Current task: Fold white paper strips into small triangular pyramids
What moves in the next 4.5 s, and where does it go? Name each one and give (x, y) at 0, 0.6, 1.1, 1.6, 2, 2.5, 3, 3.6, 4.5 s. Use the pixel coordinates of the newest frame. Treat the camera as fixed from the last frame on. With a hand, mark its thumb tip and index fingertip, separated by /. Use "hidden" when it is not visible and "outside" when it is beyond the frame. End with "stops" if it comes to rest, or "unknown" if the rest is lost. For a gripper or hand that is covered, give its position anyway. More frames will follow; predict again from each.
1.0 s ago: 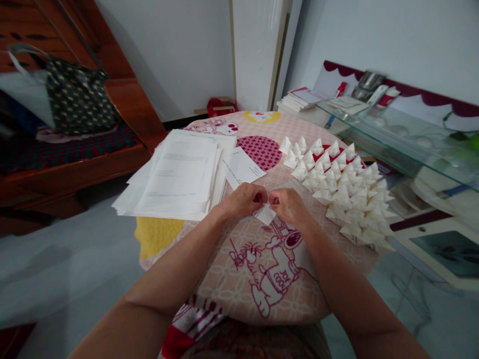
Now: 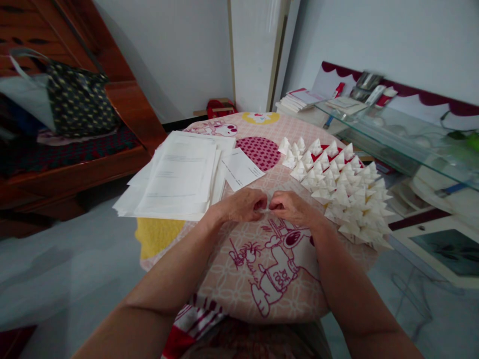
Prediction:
left hand: (260, 215)/(261, 212) (257, 206)/(254, 209) (256, 205)/(253, 207) (256, 205)/(254, 205) (256, 205)/(254, 205) (256, 205)/(254, 205) (256, 205)/(254, 205) (250, 210)/(252, 207) (252, 208)/(255, 201)
right hand: (273, 213)/(272, 216) (274, 206)/(273, 210) (274, 205)/(275, 209) (275, 205)/(273, 207) (272, 205)/(273, 207) (273, 208)/(273, 207) (267, 206)/(266, 206) stops

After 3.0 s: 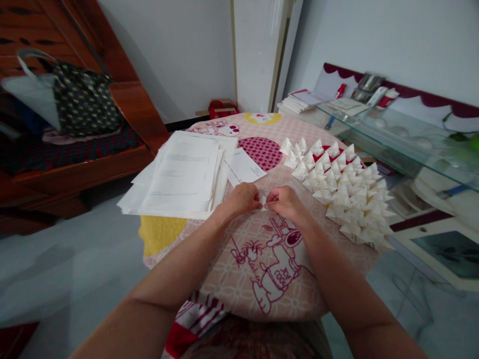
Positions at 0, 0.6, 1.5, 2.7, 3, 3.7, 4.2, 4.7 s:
small folded white paper: (263, 202) (262, 203) (262, 203) (270, 184) (272, 187) (270, 181) (269, 180) (270, 186)
left hand: (257, 204)/(256, 204) (252, 209)/(254, 206) (253, 207)/(256, 201) (271, 190)/(259, 199) (271, 186)/(259, 197) (267, 183)/(262, 191) (265, 179)/(266, 181) (265, 187)/(268, 182)
right hand: (268, 205)/(267, 205) (267, 208)/(266, 207) (269, 209)/(267, 208) (273, 189)/(280, 199) (274, 190)/(282, 201) (275, 185)/(275, 193) (277, 184)/(274, 191) (278, 186)/(273, 183)

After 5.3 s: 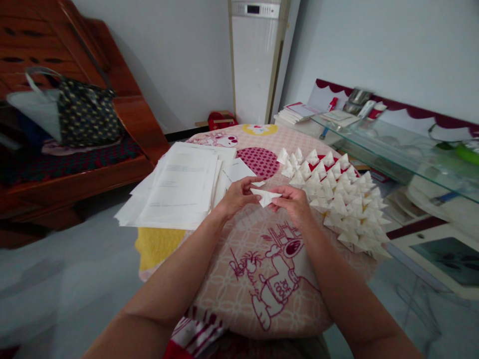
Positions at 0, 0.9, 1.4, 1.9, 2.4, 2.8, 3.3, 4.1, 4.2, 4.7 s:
small folded white paper: (266, 196) (265, 200) (266, 201) (267, 203) (265, 206) (267, 206) (266, 202) stops
left hand: (263, 200)/(264, 181) (261, 202)/(268, 182) (262, 203)/(270, 185) (261, 205)/(270, 188) (263, 207)/(269, 191) (265, 203)/(269, 191) (267, 196)/(268, 198) (267, 198)/(265, 198) stops
right hand: (270, 200)/(269, 193) (267, 201)/(268, 201) (267, 200)/(267, 204) stops

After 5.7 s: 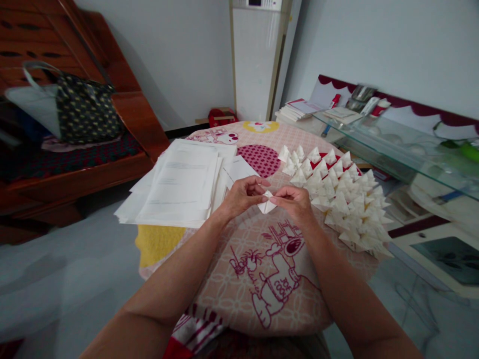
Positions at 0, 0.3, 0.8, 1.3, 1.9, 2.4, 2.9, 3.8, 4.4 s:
small folded white paper: (266, 202) (266, 204) (266, 204) (264, 203) (262, 198) (270, 192) (267, 199) (269, 206) (269, 204)
left hand: (271, 200)/(268, 190) (271, 200)/(270, 189) (270, 199)/(271, 189) (266, 196)/(267, 188) (262, 195)/(263, 189) (265, 182)/(262, 194) (269, 192)/(262, 198) (274, 194)/(265, 201) (272, 207)/(269, 200)
right hand: (270, 199)/(274, 202) (269, 201)/(273, 204) (268, 199)/(273, 205) (268, 198)/(270, 206) (270, 198)/(268, 193) (274, 195)/(274, 198) (271, 200)/(272, 204) stops

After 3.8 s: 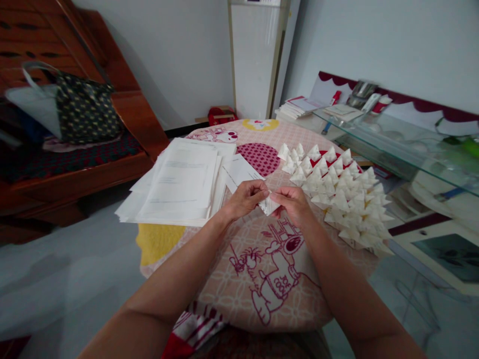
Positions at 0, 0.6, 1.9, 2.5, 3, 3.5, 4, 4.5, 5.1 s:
left hand: (273, 193)/(264, 199) (271, 205)/(269, 198) (260, 215)/(264, 214) (260, 206)/(259, 210) (259, 206)/(256, 211) (258, 205)/(256, 207) stops
right hand: (270, 196)/(272, 204) (270, 199)/(273, 205) (270, 216)/(268, 212) (274, 208)/(275, 212) (273, 207)/(275, 212) (272, 207)/(274, 211) (273, 208)/(275, 210) (272, 210)/(273, 210) (267, 207)/(273, 207)

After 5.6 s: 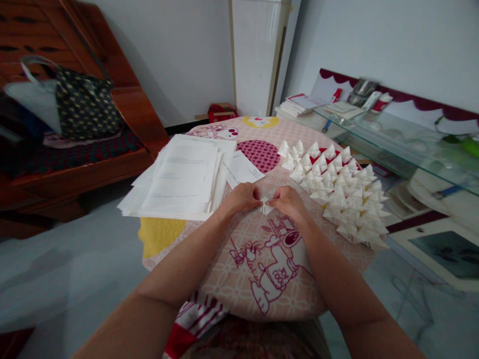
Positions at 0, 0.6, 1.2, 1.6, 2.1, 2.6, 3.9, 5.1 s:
small folded white paper: (266, 206) (267, 207) (266, 191) (272, 198) (264, 205) (263, 210) (264, 204) (263, 204)
left hand: (258, 204)/(257, 202) (263, 201)/(263, 199) (264, 190)/(262, 188) (269, 196)/(267, 192) (264, 200)/(265, 197) (259, 205)/(263, 202) (256, 204)/(256, 209) (255, 205)/(252, 208)
right hand: (267, 203)/(273, 203) (270, 205)/(274, 205) (269, 189)/(272, 199) (269, 193)/(267, 195) (267, 200)/(270, 200) (269, 206)/(268, 206) (269, 205)/(272, 211) (271, 205)/(272, 209)

